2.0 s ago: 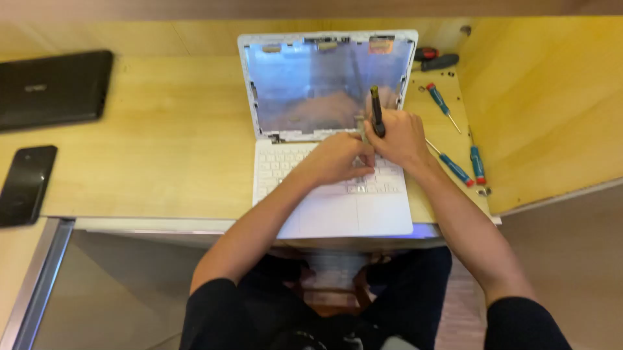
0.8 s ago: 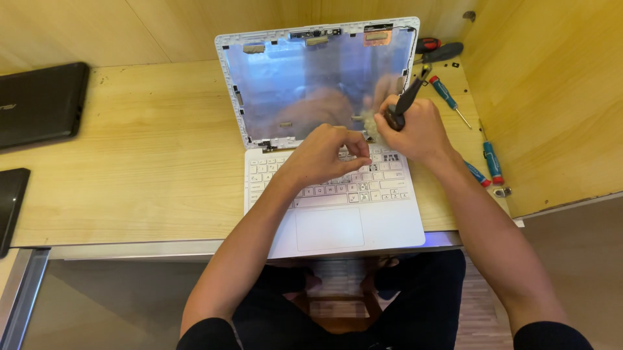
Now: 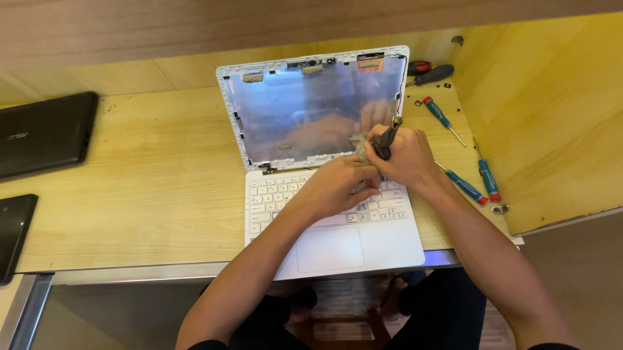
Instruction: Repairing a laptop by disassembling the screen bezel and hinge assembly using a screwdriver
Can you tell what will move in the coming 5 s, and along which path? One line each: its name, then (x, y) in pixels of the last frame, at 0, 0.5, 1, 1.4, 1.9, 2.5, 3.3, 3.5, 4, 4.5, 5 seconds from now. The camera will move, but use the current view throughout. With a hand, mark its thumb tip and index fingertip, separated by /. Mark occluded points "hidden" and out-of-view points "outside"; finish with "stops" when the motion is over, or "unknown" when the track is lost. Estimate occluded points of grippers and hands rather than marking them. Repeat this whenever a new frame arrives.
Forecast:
black-handled brush with yellow tip: (383, 144) (378, 146) (382, 143) (383, 139) (380, 141) (407, 130) (398, 136) (395, 138) (386, 142) (374, 149) (377, 149)
left hand: (377, 194)/(372, 188) (378, 197)/(374, 193) (374, 193)/(371, 191) (374, 196)/(375, 187) (374, 191)/(372, 186) (365, 183)/(365, 181) (362, 195)/(364, 192) (357, 205)/(363, 205) (361, 204)/(367, 191) (360, 196)/(364, 189) (358, 196)/(365, 189)
right hand: (365, 144)/(372, 143) (362, 150)/(368, 146) (365, 143)/(375, 146) (363, 157)/(365, 155) (361, 156)/(370, 158) (383, 128)/(386, 135) (377, 132)/(384, 137) (373, 135)/(381, 139) (373, 139)/(380, 143) (361, 147)/(372, 150) (363, 145)/(373, 148)

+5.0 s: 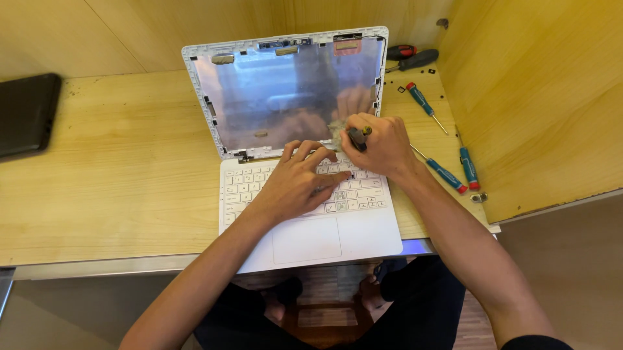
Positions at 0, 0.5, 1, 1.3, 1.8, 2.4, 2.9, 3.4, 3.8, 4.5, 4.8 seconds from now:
black-handled brush with yellow tip: (356, 137) (357, 134) (366, 130) (365, 129) (367, 130) (365, 131) (365, 131) (361, 134) (362, 136) (358, 136) (357, 140)
left hand: (337, 187)/(345, 179) (339, 183)/(334, 177) (346, 176)/(337, 170) (339, 174)/(331, 168) (330, 169)/(327, 159) (340, 183)/(347, 177) (344, 184)/(346, 172) (347, 183)/(347, 178) (352, 181)/(346, 176) (346, 179)/(346, 174) (344, 179)/(346, 175)
right hand: (343, 133)/(352, 136) (345, 127)/(355, 131) (354, 121)/(365, 129) (351, 122)/(361, 130) (352, 123)/(360, 128) (347, 126)/(357, 131) (346, 125)/(356, 132) (348, 129)/(358, 135) (349, 131)/(358, 136) (346, 133)/(354, 139) (343, 137)/(352, 140)

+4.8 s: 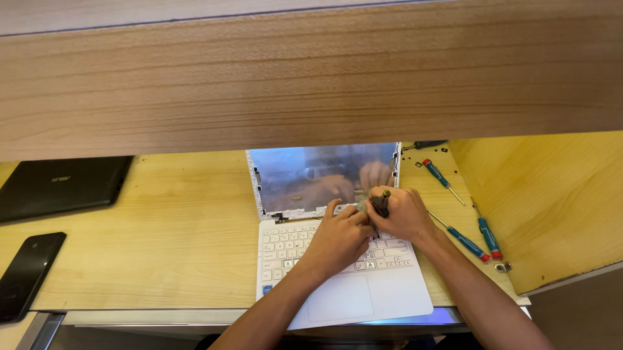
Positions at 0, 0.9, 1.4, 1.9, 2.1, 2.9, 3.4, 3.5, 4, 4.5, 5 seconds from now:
black-handled brush with yellow tip: (380, 204) (374, 210) (388, 201) (389, 201) (389, 200) (384, 212) (377, 220) (377, 220) (378, 225) (377, 224) (384, 201)
left hand: (368, 239)/(370, 235) (363, 238)/(368, 237) (362, 235)/(366, 230) (358, 232)/(356, 224) (365, 236)/(361, 227) (360, 228)/(356, 227) (357, 229)/(354, 227) (358, 229)/(354, 227) (358, 231)/(353, 228) (359, 231)/(353, 227) (372, 236)/(371, 233)
right hand: (368, 202)/(376, 205) (365, 211)/(371, 205) (377, 196)/(380, 197) (377, 195)/(381, 199) (375, 194)/(381, 198) (380, 220)/(378, 215) (375, 234)/(376, 223) (375, 234)/(376, 223) (383, 236)/(382, 225) (382, 234)/(384, 225) (379, 214)/(392, 216)

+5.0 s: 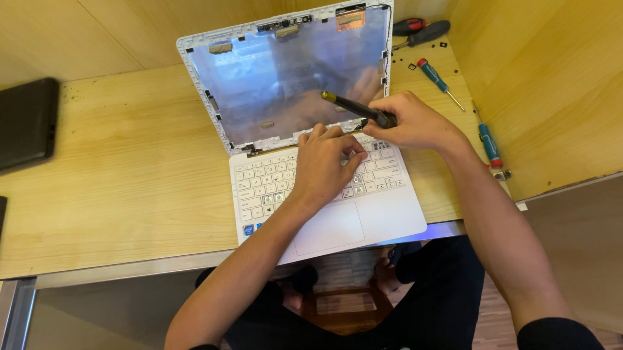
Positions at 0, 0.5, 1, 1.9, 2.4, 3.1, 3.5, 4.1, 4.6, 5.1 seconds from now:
black-handled brush with yellow tip: (371, 115) (366, 121) (393, 89) (373, 107) (371, 108) (369, 110) (366, 109) (369, 110) (373, 110) (406, 86)
left hand: (360, 159)/(359, 154) (363, 160)/(359, 158) (360, 173)/(363, 152) (375, 187)/(370, 157) (384, 191)/(367, 159) (378, 186)/(408, 157) (366, 189)/(386, 158) (375, 163)/(374, 152) (379, 162)/(376, 159) (366, 147)/(362, 142)
right hand: (367, 131)/(381, 132) (364, 137)/(375, 133) (381, 110)/(398, 117) (376, 95)/(396, 104) (376, 96)/(394, 105) (381, 104)/(391, 106) (370, 112)/(384, 104) (375, 107)/(387, 104) (373, 107)/(389, 103) (390, 83)/(391, 86)

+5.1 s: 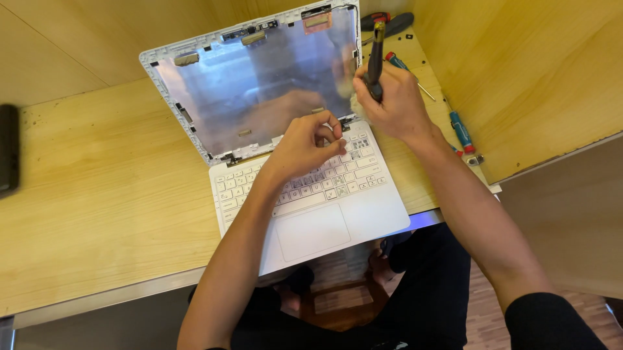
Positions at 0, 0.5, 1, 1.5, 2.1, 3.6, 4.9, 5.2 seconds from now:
black-handled brush with yellow tip: (373, 83) (374, 127) (346, 151) (342, 149) (339, 146) (338, 112) (366, 107) (368, 107)
left hand: (340, 146)/(335, 141) (340, 165)/(352, 139) (330, 179)/(345, 172) (337, 173)/(336, 166) (333, 176)/(330, 173) (335, 180)/(336, 175) (351, 150)/(347, 146) (351, 150)/(345, 150)
right hand: (357, 81)/(359, 83) (354, 134)/(357, 119) (346, 156)/(347, 145) (353, 156)/(339, 145) (349, 155)/(349, 148) (344, 126)/(342, 114) (363, 126)/(373, 125) (367, 126)/(375, 126)

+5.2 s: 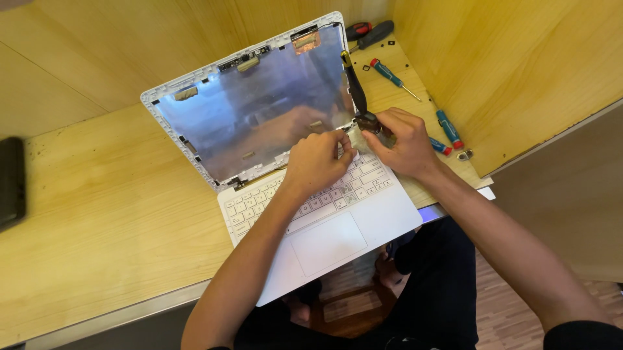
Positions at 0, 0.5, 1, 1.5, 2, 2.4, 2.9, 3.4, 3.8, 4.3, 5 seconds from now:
black-handled brush with yellow tip: (363, 113) (365, 114) (368, 113) (373, 110) stops
left hand: (352, 157)/(346, 156) (347, 153)/(341, 159) (348, 162)/(352, 152) (352, 162)/(352, 151) (352, 155)/(348, 156) (354, 158)/(349, 159) (349, 179)/(345, 167) (349, 180)/(353, 157) (353, 163)/(350, 158) (345, 162)/(342, 154) (345, 166)/(342, 164)
right hand: (364, 131)/(373, 129) (365, 130)/(372, 128) (366, 131)/(375, 128) (367, 125)/(380, 126) (367, 126)/(381, 126) (367, 126)/(379, 125) (370, 125)/(381, 124) stops

